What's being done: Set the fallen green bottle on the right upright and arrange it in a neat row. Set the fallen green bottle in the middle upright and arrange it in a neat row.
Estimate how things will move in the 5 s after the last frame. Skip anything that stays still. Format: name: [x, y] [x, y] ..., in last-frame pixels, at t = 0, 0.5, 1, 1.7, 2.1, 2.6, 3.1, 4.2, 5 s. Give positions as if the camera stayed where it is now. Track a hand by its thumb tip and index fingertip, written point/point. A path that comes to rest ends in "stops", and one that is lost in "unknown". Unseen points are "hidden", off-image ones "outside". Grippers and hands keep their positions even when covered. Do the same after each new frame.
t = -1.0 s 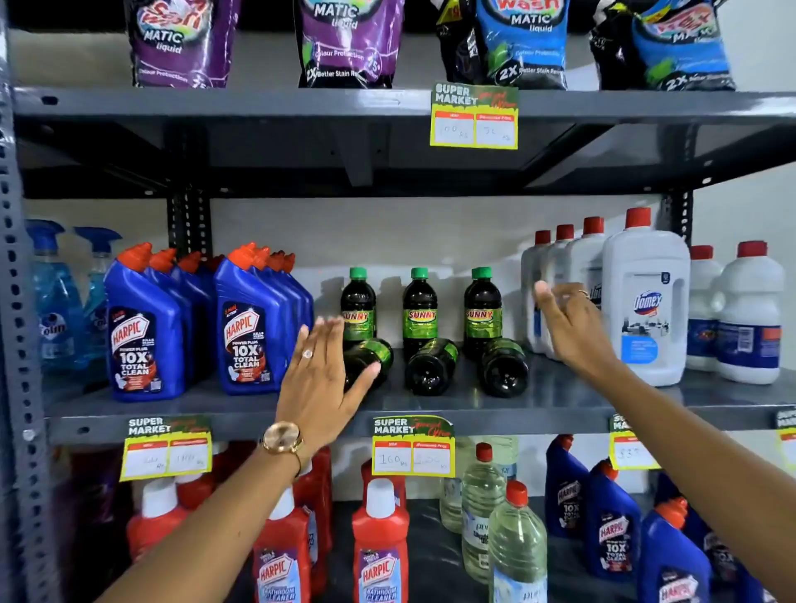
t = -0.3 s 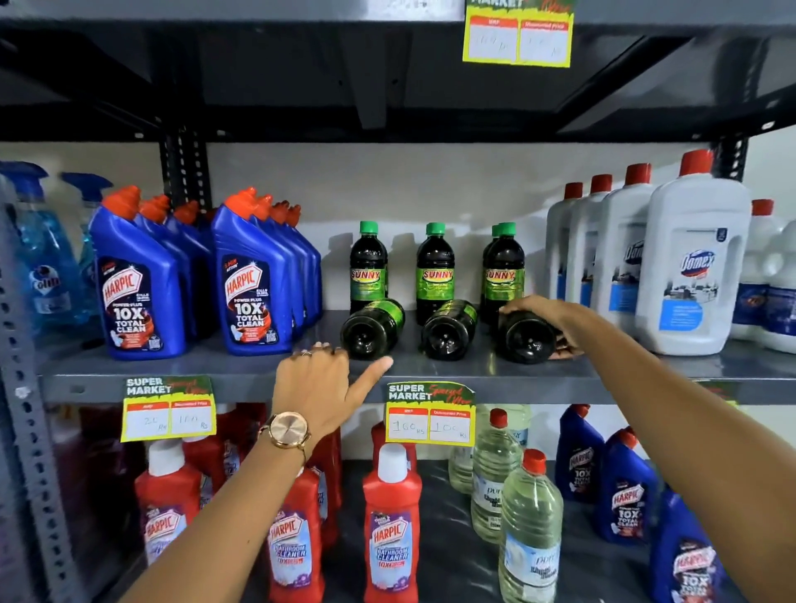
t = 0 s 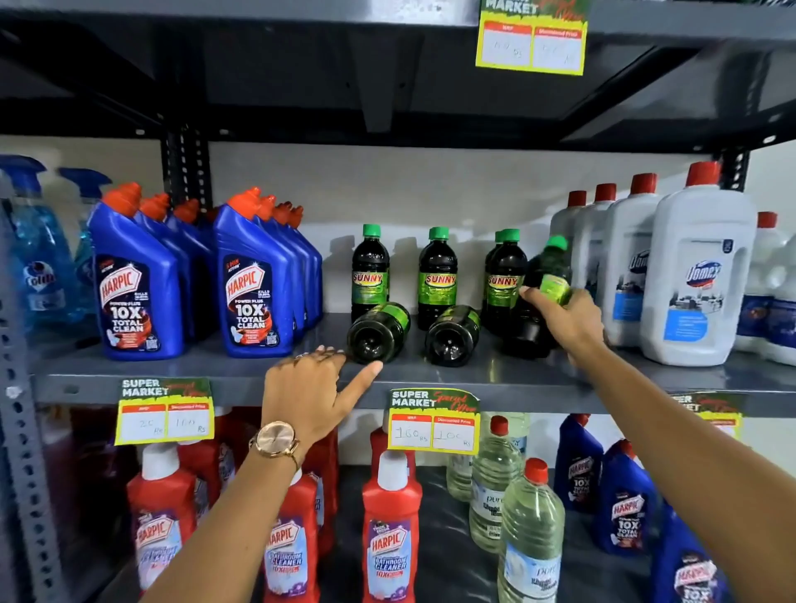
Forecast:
dark Sunny bottle with green cap: [542, 298] [530, 292] [526, 291] stops
dark Sunny bottle with green cap: [453, 334] [453, 334] [453, 334] [453, 334] [453, 334] [464, 294] [456, 288] stops
left hand: [377, 362]/[339, 383] [367, 357]/[335, 387] [369, 357]/[340, 377] [367, 357]/[344, 374] [367, 358]/[338, 384] [366, 357]/[335, 384] [366, 358]/[337, 382] [368, 358]/[336, 385] [356, 360]/[329, 369]
right hand: [524, 288]/[554, 300] [506, 314]/[533, 306] [506, 320]/[533, 308] [494, 327]/[541, 308] [438, 296]/[478, 335] [437, 306]/[480, 313] [430, 314]/[459, 310] [426, 325]/[478, 307] [380, 289]/[402, 323]

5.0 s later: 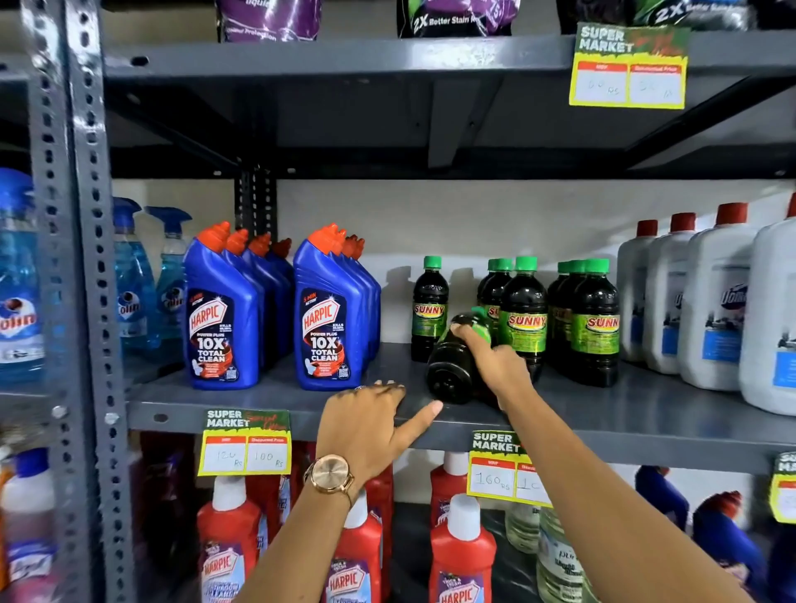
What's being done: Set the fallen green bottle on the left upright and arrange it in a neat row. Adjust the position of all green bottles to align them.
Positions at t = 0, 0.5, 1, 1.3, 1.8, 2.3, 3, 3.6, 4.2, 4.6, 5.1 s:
dark Sunny bottle with green cap: [459, 357] [451, 318] [451, 320] [448, 319] [444, 319] stops
left hand: [437, 399]/[400, 405] [437, 400]/[399, 398] [424, 392]/[397, 403] [424, 391]/[397, 405] [429, 392]/[399, 404] [486, 369]/[406, 336] [458, 370]/[406, 343] stops
right hand: [452, 324]/[469, 357] [419, 339]/[472, 322] [427, 349]/[458, 337] [408, 364]/[458, 337] [408, 357]/[463, 334] [491, 373]/[565, 344] [493, 374]/[526, 348] [485, 369]/[531, 349] [486, 366]/[541, 342] stops

